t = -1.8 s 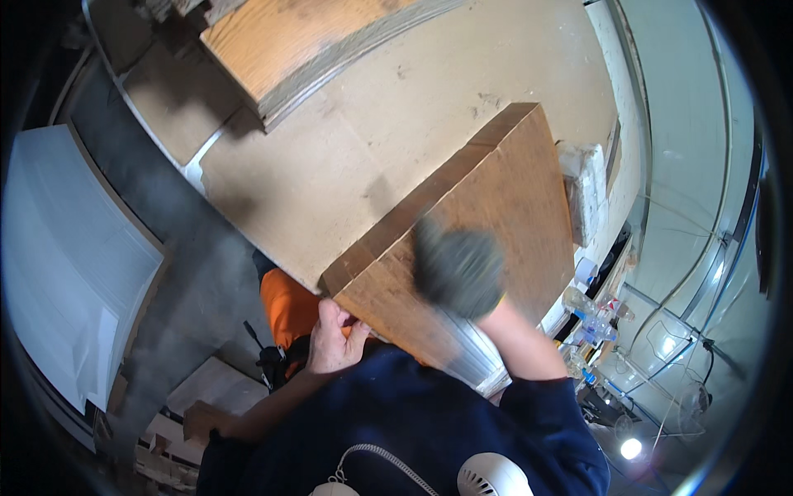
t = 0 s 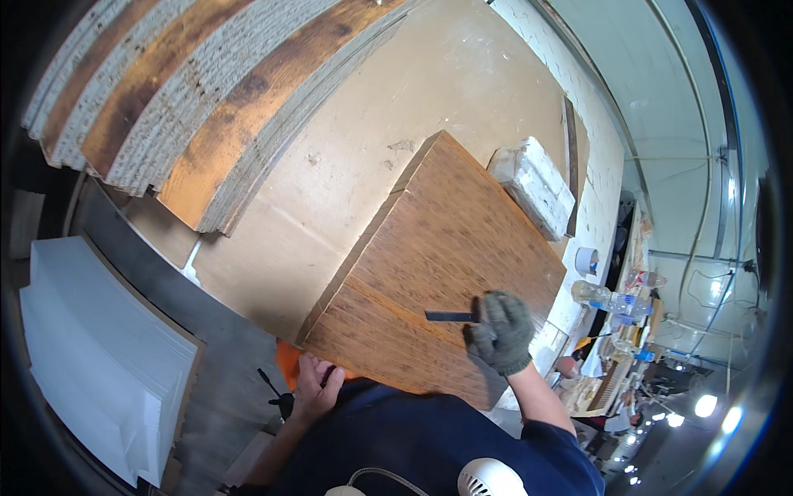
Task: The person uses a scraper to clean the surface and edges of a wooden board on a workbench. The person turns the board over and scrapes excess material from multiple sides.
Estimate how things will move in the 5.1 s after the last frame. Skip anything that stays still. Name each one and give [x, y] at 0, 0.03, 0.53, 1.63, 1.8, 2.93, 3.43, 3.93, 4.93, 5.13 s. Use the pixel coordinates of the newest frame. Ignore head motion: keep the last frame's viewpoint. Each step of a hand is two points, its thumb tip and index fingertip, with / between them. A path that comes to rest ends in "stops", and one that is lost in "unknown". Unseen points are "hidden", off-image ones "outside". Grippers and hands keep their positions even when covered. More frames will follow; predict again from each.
brown wooden board stack: [434, 273] [432, 273] [420, 264] [442, 278] stops
left hand: [338, 371]/[323, 347] [336, 373]/[321, 348] [315, 295]/[303, 261] [386, 200]/[377, 173] [384, 199]/[377, 173] [375, 194]/[369, 170] [382, 198]/[377, 172] stops
right hand: [488, 320]/[498, 298] [504, 319]/[519, 297] [532, 334]/[531, 326] [511, 335]/[527, 319] [512, 336]/[528, 319] [510, 337]/[535, 311] stops

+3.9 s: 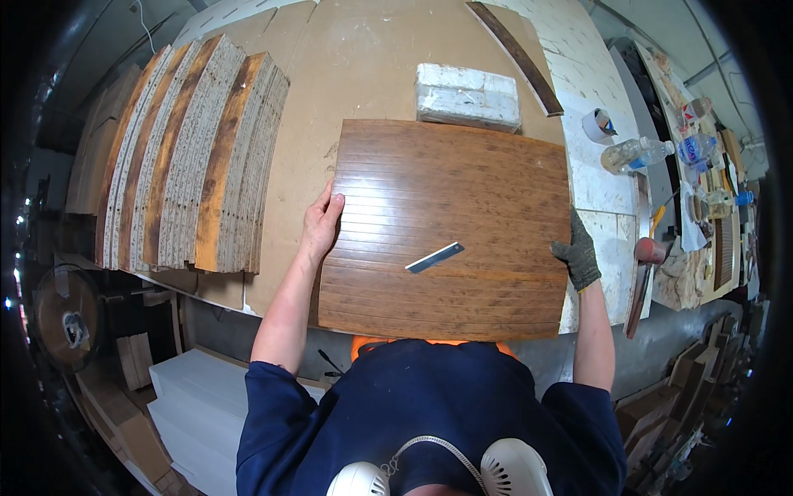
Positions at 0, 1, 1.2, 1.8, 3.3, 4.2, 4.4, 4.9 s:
brown wooden board stack: [450, 228] [450, 228] [449, 228] [449, 227] [451, 212] stops
thin metal scraper blade: [435, 258] [435, 258] [435, 258] [435, 258] [421, 256] [415, 249] [406, 246] [380, 192]
left hand: [341, 194]/[336, 177] [341, 194]/[337, 177] [341, 195]/[337, 176] [342, 195]/[338, 177] [296, 306]/[278, 291] [397, 250]/[394, 243] [391, 248]/[387, 245] [323, 310]/[327, 311]
right hand: [550, 247]/[567, 206] [548, 247]/[566, 202] [549, 247]/[566, 203] [549, 248]/[565, 202] [438, 256]/[435, 247] [427, 251]/[426, 239] [428, 256]/[422, 243] [391, 201]/[390, 194]

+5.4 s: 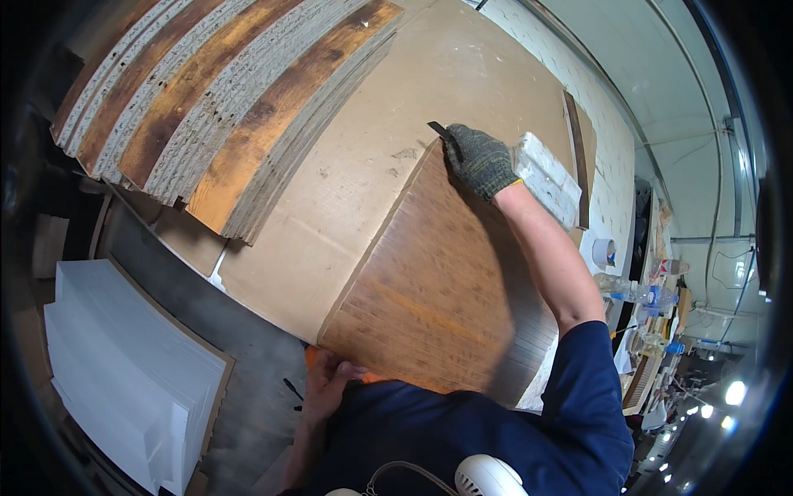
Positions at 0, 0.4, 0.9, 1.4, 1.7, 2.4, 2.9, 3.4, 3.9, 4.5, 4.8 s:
thin metal scraper blade: [440, 130] [446, 130] [442, 132] [418, 150] [441, 132] [415, 157] [425, 146] [434, 137] [444, 128] [431, 137] [437, 136]
right hand: [449, 143]/[453, 141] [456, 145]/[455, 135] [456, 147]/[452, 136] [435, 180]/[427, 161] [461, 157]/[458, 146] [428, 211]/[417, 189] [393, 309]/[372, 294] [421, 229]/[409, 205] [457, 147]/[454, 130] [445, 166]/[434, 145] [435, 212]/[414, 194]

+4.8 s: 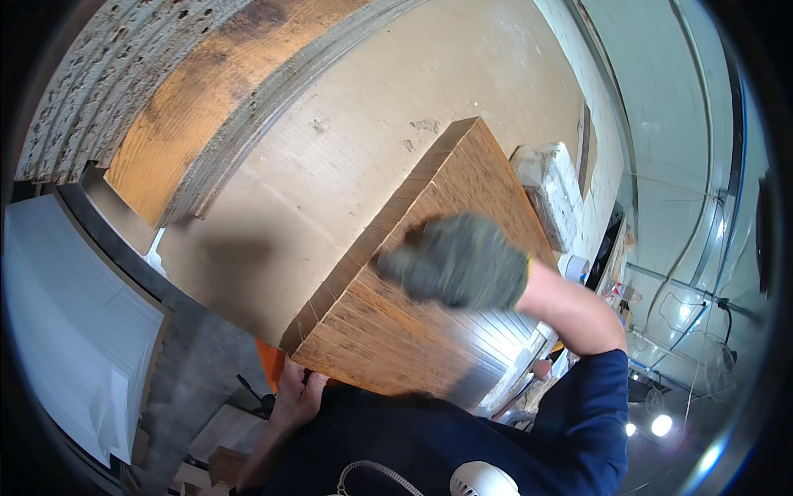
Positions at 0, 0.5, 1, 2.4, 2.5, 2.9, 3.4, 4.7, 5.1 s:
brown wooden board stack: [431, 273] [437, 276] [443, 273] [442, 259] [439, 263] [443, 261] [439, 269] [441, 263] [439, 255]
thin metal scraper blade: [468, 114] [474, 113] [472, 106] hidden hidden hidden [453, 355] stops
left hand: [320, 371]/[318, 347] [328, 369]/[319, 346] [331, 372]/[320, 340] [335, 353]/[332, 345] [337, 356]/[332, 348] [336, 356]/[328, 350] [331, 362]/[319, 334] [321, 345]/[314, 333] [310, 340]/[309, 331]
right hand: [453, 209]/[433, 181] [496, 120]/[486, 109] [500, 133]/[486, 115] [365, 354]/[349, 317] [365, 367]/[346, 331] [360, 370]/[335, 343] [474, 168]/[473, 132] [305, 362]/[284, 339] [349, 403]/[350, 348]

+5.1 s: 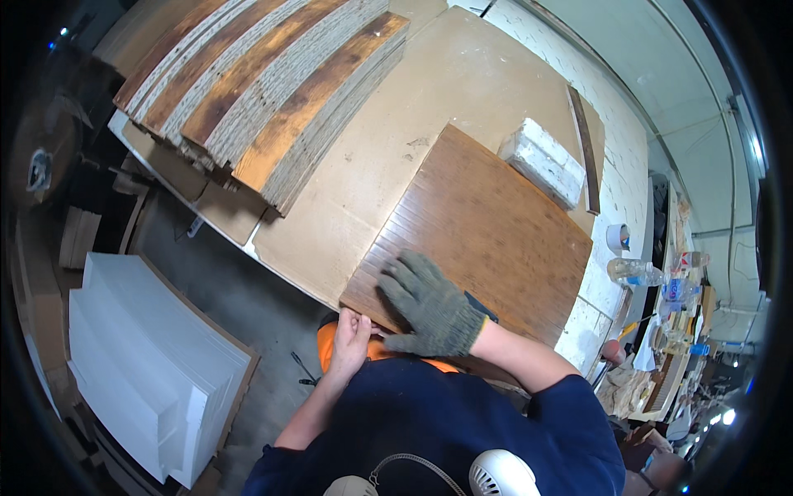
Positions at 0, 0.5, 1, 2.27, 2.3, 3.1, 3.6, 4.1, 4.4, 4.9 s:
brown wooden board stack: [473, 248] [474, 250] [477, 264] [479, 268] [479, 269] [482, 262] [481, 266] [479, 269] stops
left hand: [366, 316]/[366, 312] [367, 258]/[370, 245] [413, 212]/[411, 187] [411, 208]/[407, 183] [411, 208]/[408, 183] [448, 178]/[434, 144] [443, 179]/[433, 144] [441, 179]/[432, 142] [441, 177]/[432, 143] [435, 172]/[431, 143]
right hand: [384, 339]/[379, 284] [516, 309]/[549, 286] [569, 310]/[571, 306] [567, 312]/[576, 305] [567, 311]/[577, 303] [576, 283]/[585, 266] [573, 283]/[584, 263] [572, 285]/[582, 268] [573, 286]/[583, 273] [566, 281]/[583, 266]

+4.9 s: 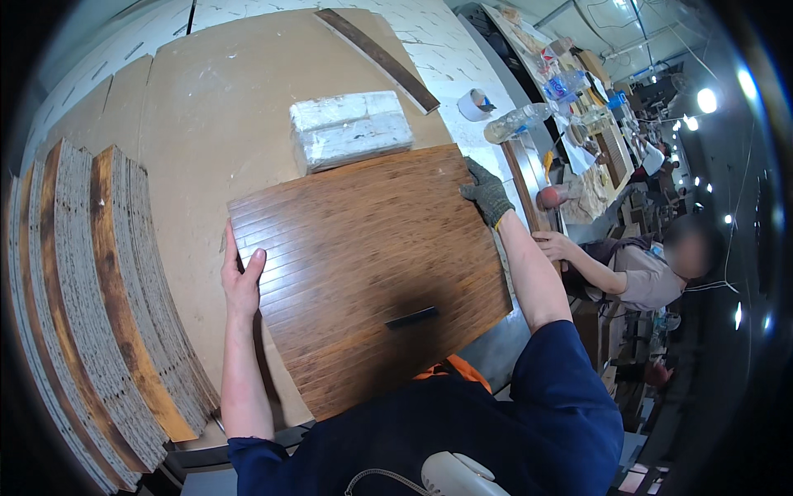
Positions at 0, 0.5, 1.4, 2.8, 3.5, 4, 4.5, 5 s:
brown wooden board stack: [374, 267] [380, 270] [385, 263] [383, 264] [380, 268] [373, 263] [373, 250] [373, 250]
thin metal scraper blade: [411, 317] [411, 317] [411, 317] [411, 317] [411, 317] [411, 317] [393, 315] [389, 313]
left hand: [262, 250]/[235, 219] [265, 249]/[234, 219] [268, 246]/[232, 217] [272, 247]/[230, 212] [272, 249]/[232, 207] [263, 243]/[223, 211] [350, 330]/[344, 308] [365, 315]/[369, 309]
right hand: [460, 191]/[463, 161] [464, 189]/[467, 162] [465, 189]/[463, 159] [463, 190]/[458, 148] [462, 188]/[455, 146] [410, 281]/[403, 255] [398, 314]/[397, 300] [390, 313]/[395, 303]

